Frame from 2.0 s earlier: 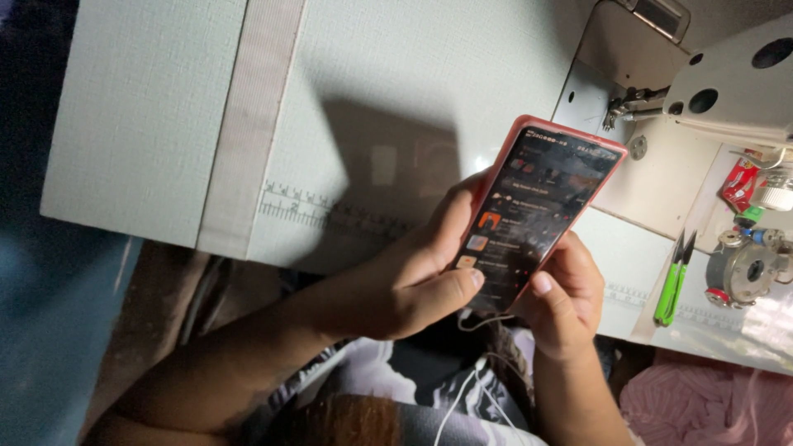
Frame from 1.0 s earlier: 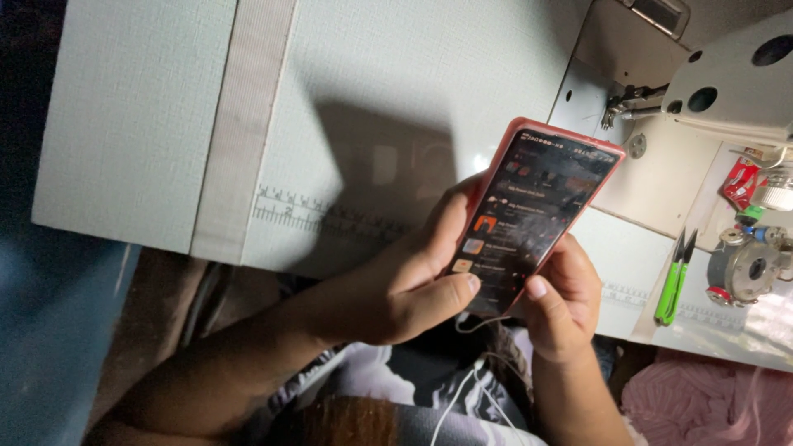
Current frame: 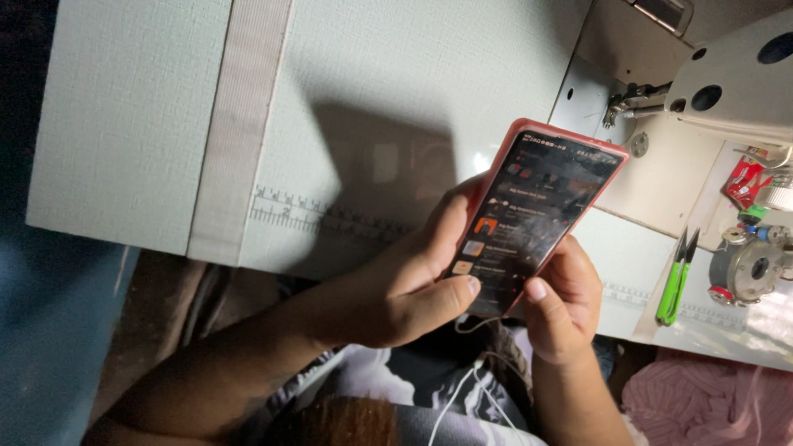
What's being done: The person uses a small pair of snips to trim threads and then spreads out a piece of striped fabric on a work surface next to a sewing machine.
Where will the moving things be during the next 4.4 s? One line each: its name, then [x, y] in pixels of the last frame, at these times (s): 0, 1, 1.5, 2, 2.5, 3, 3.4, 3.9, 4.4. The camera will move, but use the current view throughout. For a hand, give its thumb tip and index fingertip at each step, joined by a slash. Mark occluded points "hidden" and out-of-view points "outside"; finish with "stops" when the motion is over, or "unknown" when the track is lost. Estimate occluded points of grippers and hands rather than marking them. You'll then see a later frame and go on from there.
left hand: [478, 279]/[507, 176] [480, 279]/[510, 181] [480, 279]/[505, 179] [481, 276]/[509, 176] [480, 276]/[507, 177] [475, 265]/[506, 168] [476, 262]/[509, 168] [474, 267]/[512, 166] [477, 270]/[509, 167]
right hand: [537, 282]/[527, 244] [537, 316]/[568, 254] [536, 316]/[571, 254] [538, 313]/[589, 256] [542, 309]/[606, 246] [497, 313]/[625, 228] [495, 312]/[624, 230] [510, 316]/[621, 221] [495, 316]/[573, 204]

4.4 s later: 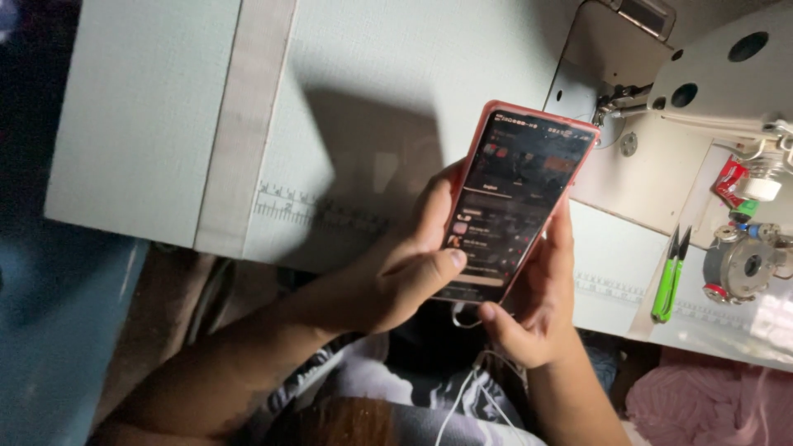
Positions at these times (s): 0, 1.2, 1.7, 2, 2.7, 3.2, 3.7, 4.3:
smartphone in a pink case: [512, 203] [684, 408] [662, 373] [698, 360] outside outside outside [790, 374]
left hand: [465, 253]/[496, 160] outside/[731, 371] outside/[749, 384] [660, 364]/[668, 314] [646, 374]/[671, 340] outside [784, 435]/outside [772, 433]/outside
right hand: [488, 307]/[561, 198] [685, 432]/[659, 342] [667, 413]/[668, 354] [733, 414]/[690, 335] outside/[776, 333] outside/[769, 331] outside/[775, 348] outside/[753, 348]

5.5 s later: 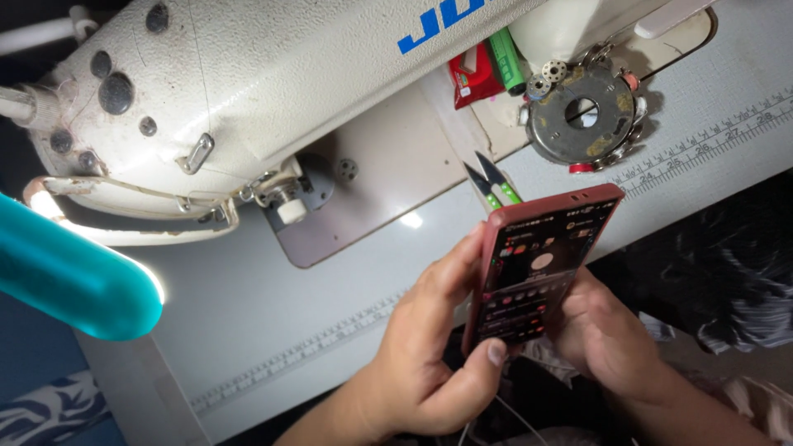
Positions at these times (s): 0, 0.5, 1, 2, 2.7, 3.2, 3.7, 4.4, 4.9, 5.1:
smartphone in a pink case: [534, 275] [522, 278] [523, 282] [535, 302] [526, 278] [534, 261] [465, 267] [470, 260] stops
left hand: [495, 343]/[475, 235] [480, 332]/[453, 222] [473, 342]/[454, 232] [496, 410]/[478, 286] [409, 353]/[411, 293] [412, 351]/[419, 305] [328, 366]/[321, 278] [350, 357]/[326, 272] [358, 357]/[333, 276] [354, 358]/[333, 274]
right hand: [596, 292]/[513, 265] [567, 314]/[515, 292] [579, 318]/[507, 274] [654, 370]/[538, 297] [565, 373]/[524, 294] [521, 345]/[496, 265] [399, 343]/[397, 267] [416, 300]/[412, 246] [420, 309]/[408, 252] [426, 303]/[409, 258]

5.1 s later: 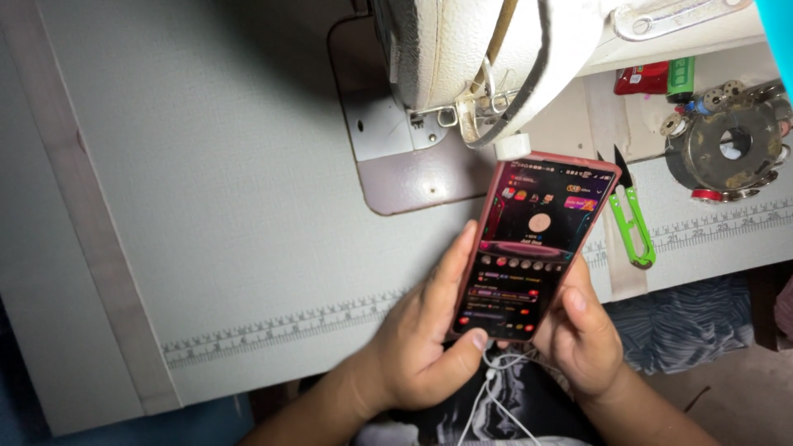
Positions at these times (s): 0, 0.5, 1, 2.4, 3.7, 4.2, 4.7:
smartphone in a pink case: [528, 249] [530, 252] [531, 252] [547, 271] outside stops
blue striped fabric piece: hidden hidden hidden hidden [684, 326] [680, 320] outside
left hand: [481, 332]/[468, 229] [483, 333]/[470, 233] [487, 331]/[474, 230] [490, 338]/[493, 248] [456, 287]/[451, 259] [743, 389]/[771, 366] outside
right hand: [570, 288]/[530, 233] [564, 296]/[535, 229] [569, 296]/[533, 236] [588, 336]/[541, 240] [625, 324]/[630, 310] [718, 350]/[721, 350] outside

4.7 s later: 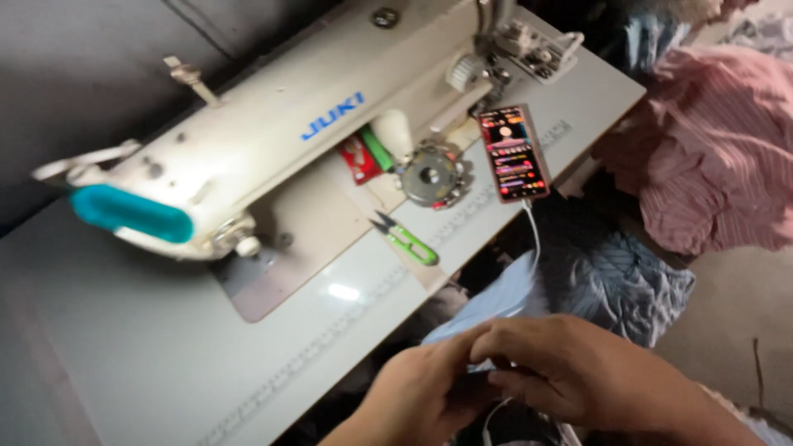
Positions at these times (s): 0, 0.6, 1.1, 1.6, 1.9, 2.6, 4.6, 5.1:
blue striped fabric piece: [496, 307] [199, 403] [207, 358] [214, 333] [211, 325] [209, 322] [258, 261] [256, 259]
left hand: [502, 393]/[504, 324] [258, 351]/[242, 311] [188, 234]/[175, 214] [195, 214]/[177, 192] [185, 200]/[174, 179] [183, 190]/[170, 170] unknown
right hand: [486, 384]/[479, 374] [292, 326]/[276, 295] [267, 365]/[237, 335] [270, 374]/[247, 320] [269, 358]/[245, 307] [276, 340]/[255, 292] [289, 296]/[264, 279] unknown

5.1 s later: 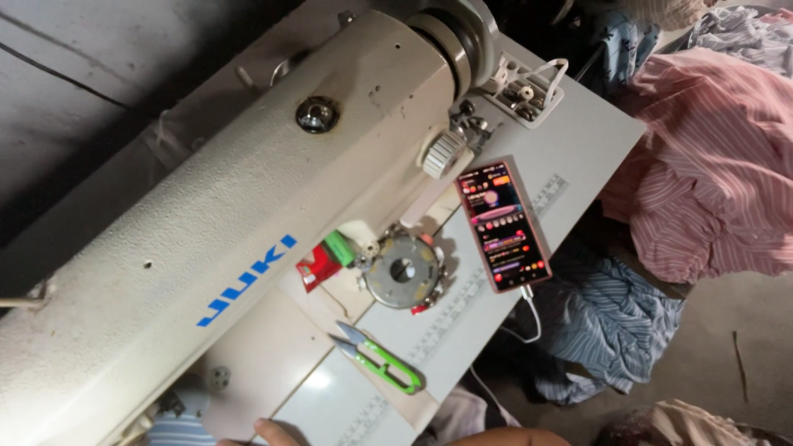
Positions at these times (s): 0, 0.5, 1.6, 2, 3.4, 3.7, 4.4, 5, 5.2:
blue striped fabric piece: [179, 439] [175, 437] outside outside outside outside outside outside outside

